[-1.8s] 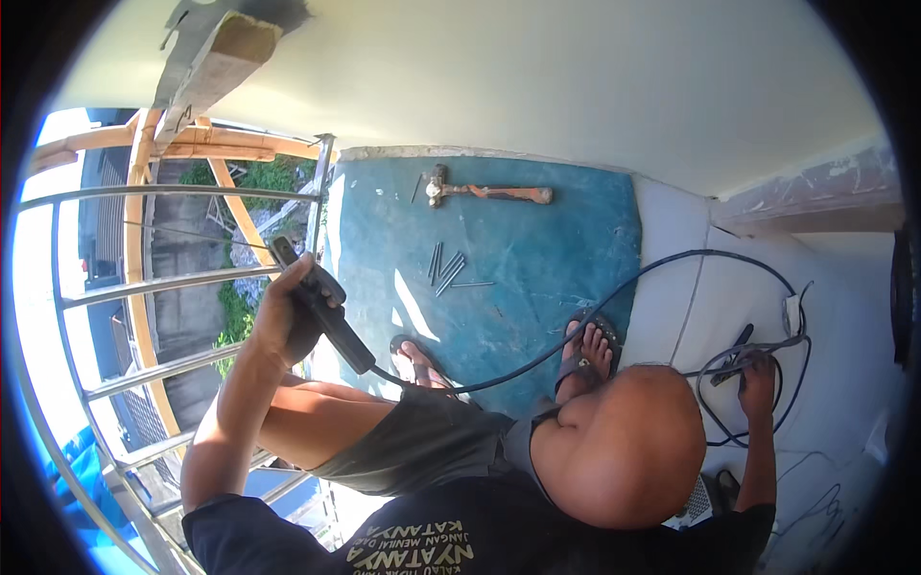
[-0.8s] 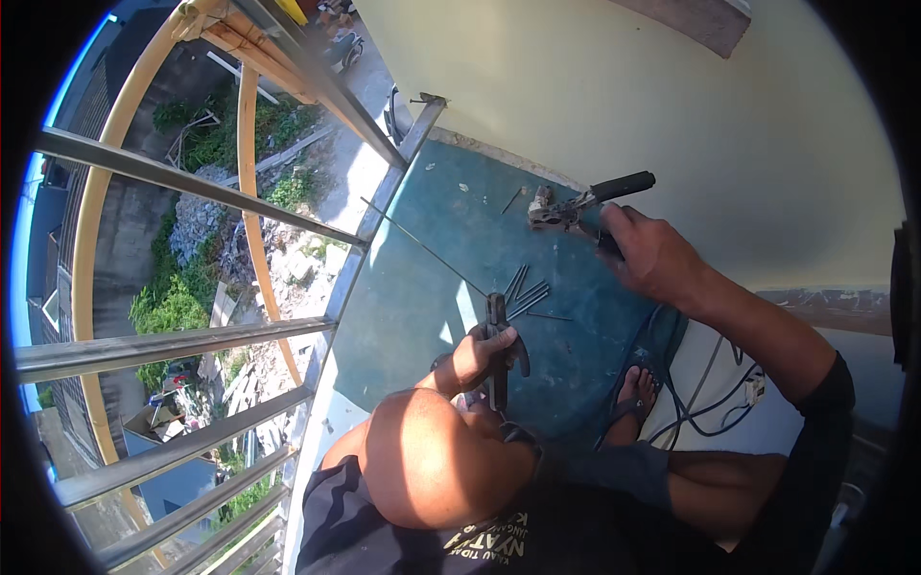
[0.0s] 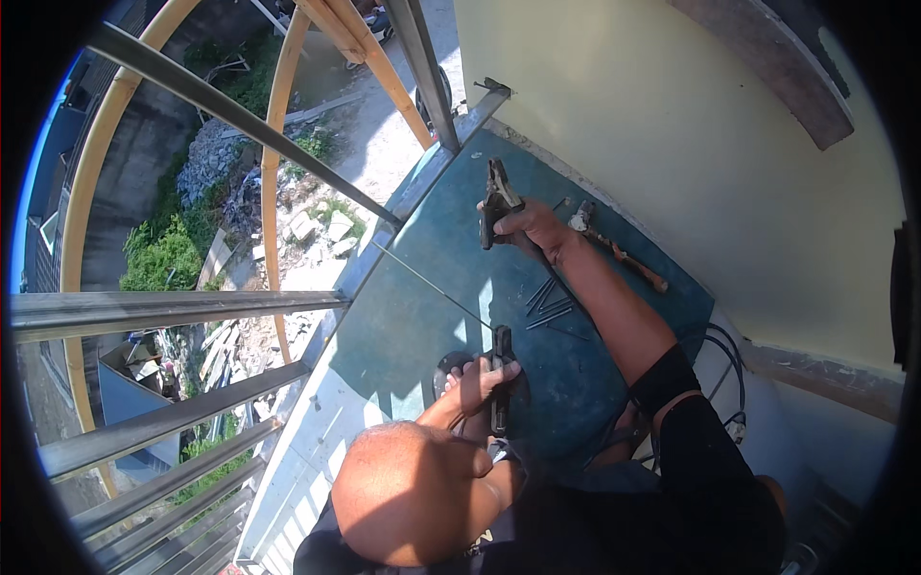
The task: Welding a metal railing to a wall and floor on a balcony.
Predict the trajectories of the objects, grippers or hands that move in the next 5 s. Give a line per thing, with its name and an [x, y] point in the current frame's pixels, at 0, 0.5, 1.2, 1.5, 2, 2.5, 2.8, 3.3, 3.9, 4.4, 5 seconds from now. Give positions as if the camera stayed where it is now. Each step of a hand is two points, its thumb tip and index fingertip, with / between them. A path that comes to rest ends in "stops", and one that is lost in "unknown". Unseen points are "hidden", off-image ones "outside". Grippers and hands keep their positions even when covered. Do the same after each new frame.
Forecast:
black electrode holder with welding rod: [502, 375] [501, 381] [500, 382] [500, 384] [509, 362] [613, 290] [692, 273] [626, 240] [588, 215] [580, 205] [577, 206]
welding ground clamp with black handles: [498, 203] [500, 180] [484, 154] [484, 156] [494, 159] stops
left hand: [513, 365]/[507, 384] [517, 373]/[500, 392] [514, 375]/[497, 391] [513, 379]/[492, 394] [526, 358]/[522, 373] [628, 277]/[615, 280] [473, 245]/[420, 222] [300, 165]/[316, 142] [298, 170]/[320, 154] stops
right hand: [499, 218]/[486, 201] [483, 205]/[502, 212] [476, 180]/[492, 184] [467, 170]/[481, 175] [550, 187]/[559, 195] [591, 344]/[568, 321] [666, 302]/[670, 288] [633, 272]/[645, 246] [597, 247]/[609, 230] [588, 238]/[600, 220] [583, 239]/[596, 224]

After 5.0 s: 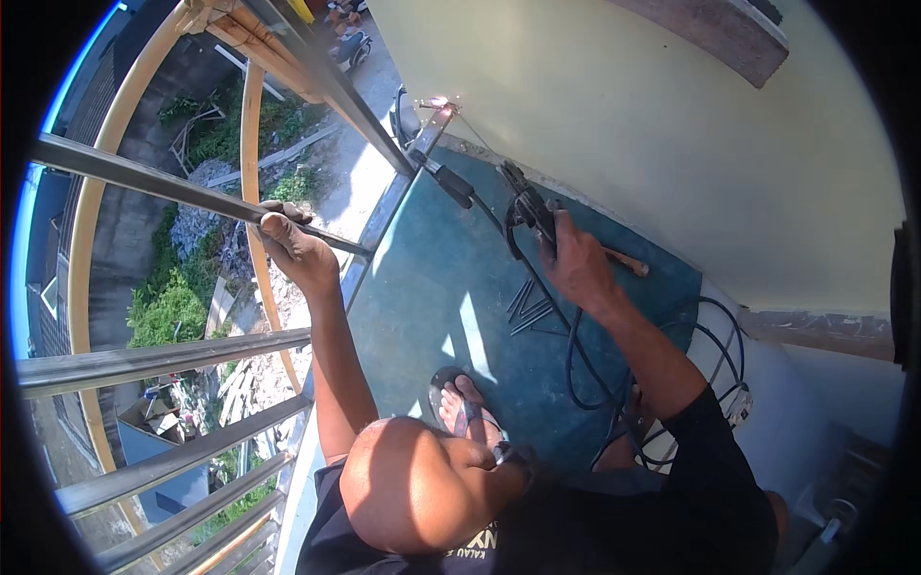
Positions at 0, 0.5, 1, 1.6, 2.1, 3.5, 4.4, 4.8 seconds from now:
black electrode holder with welding rod: [534, 207] [532, 208] [529, 205] [522, 215] [552, 178] [598, 348] [533, 327] [540, 332]
left hand: [260, 223]/[280, 203] [260, 224]/[280, 203] [260, 224]/[280, 204] [259, 224]/[279, 203] [262, 223]/[278, 206] [593, 359]/[603, 336] [530, 346]/[541, 320] [539, 354]/[549, 324]
right hand: [545, 238]/[557, 221] [544, 242]/[554, 221] [541, 239]/[551, 212] [542, 245]/[550, 229] [546, 219]/[557, 214] [736, 431]/[741, 411] [668, 561]/[678, 544] [668, 561]/[675, 545]

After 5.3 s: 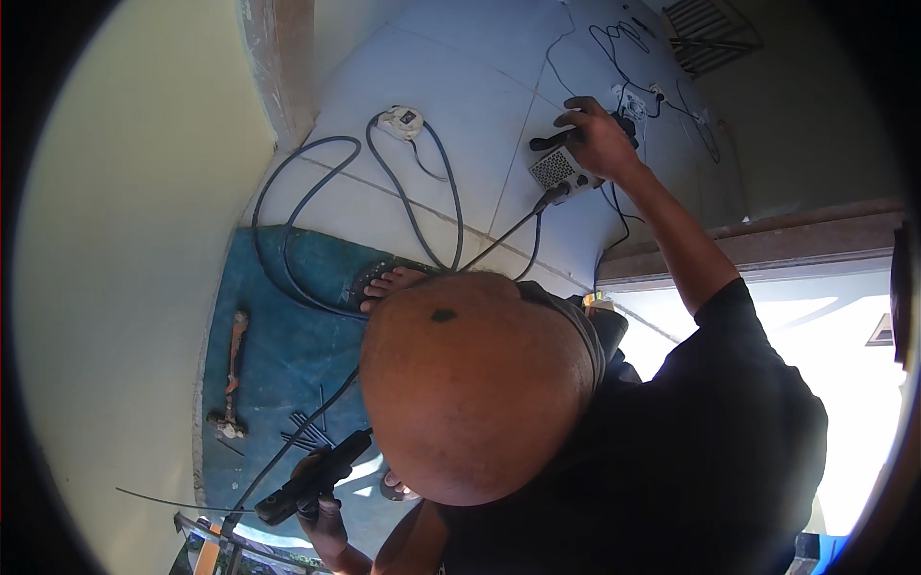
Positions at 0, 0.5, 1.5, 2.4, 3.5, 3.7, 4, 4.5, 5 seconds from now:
black electrode holder with welding rod: [314, 479] [315, 488] [227, 452] [215, 485] [226, 497] [226, 490] stops
left hand: [327, 499]/[310, 458] [333, 509]/[312, 462] outside unknown
right hand: [576, 142]/[562, 126] [364, 208]/[340, 208] [260, 446]/[211, 442] [238, 468]/[198, 479] [249, 476]/[209, 493] [251, 471]/[210, 483] stops

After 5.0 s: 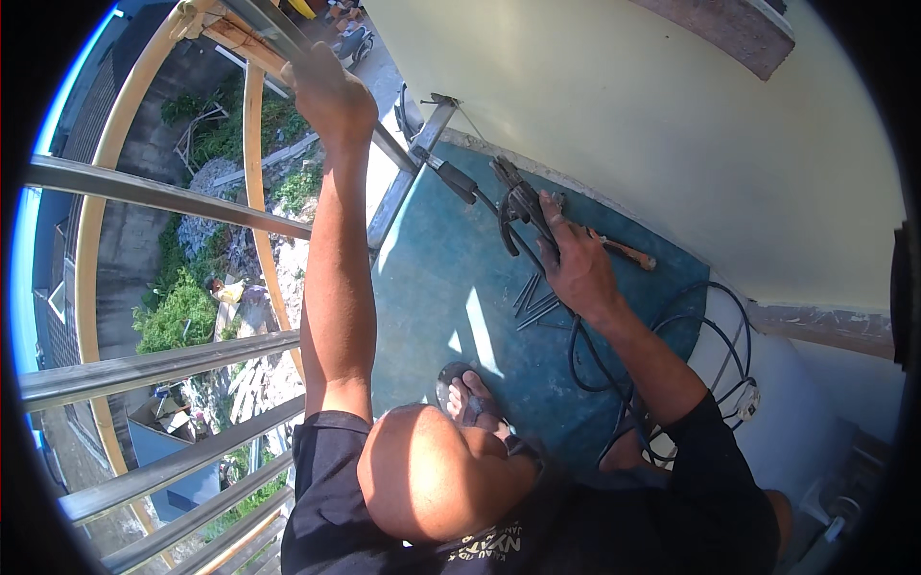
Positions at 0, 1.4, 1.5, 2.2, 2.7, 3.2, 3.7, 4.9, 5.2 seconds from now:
left hand: [333, 66]/[339, 64] [333, 66]/[340, 58] [333, 65]/[339, 58] [334, 63]/[340, 61] [334, 57]/[336, 57] [335, 66]/[340, 58] [336, 68]/[339, 60] [333, 67]/[340, 54] [331, 43]/[329, 62]

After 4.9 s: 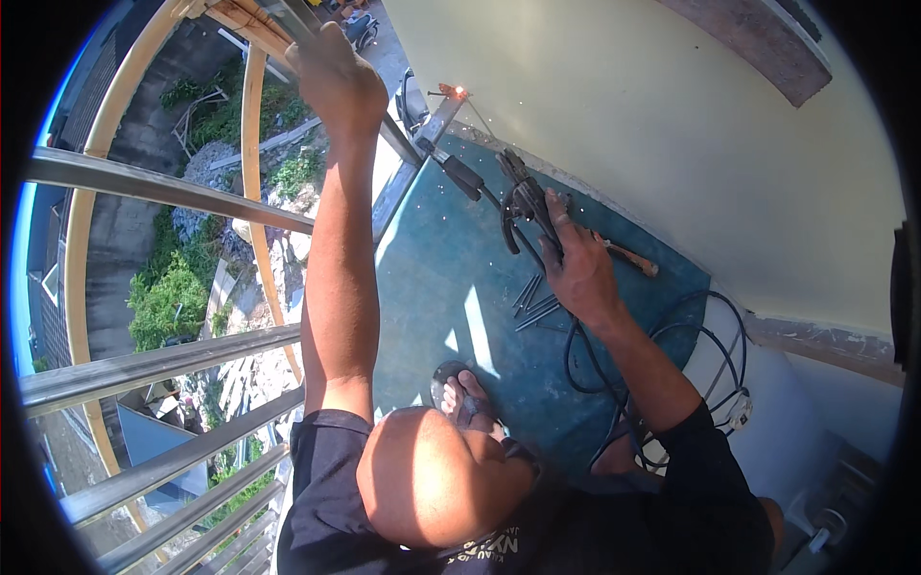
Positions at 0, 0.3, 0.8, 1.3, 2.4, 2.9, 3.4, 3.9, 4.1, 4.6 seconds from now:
left hand: [341, 51]/[349, 38] [341, 26]/[337, 46] [346, 28]/[337, 44] [334, 33]/[344, 18] [341, 49]/[348, 37] [343, 44]/[344, 37] [352, 25]/[338, 36] stops

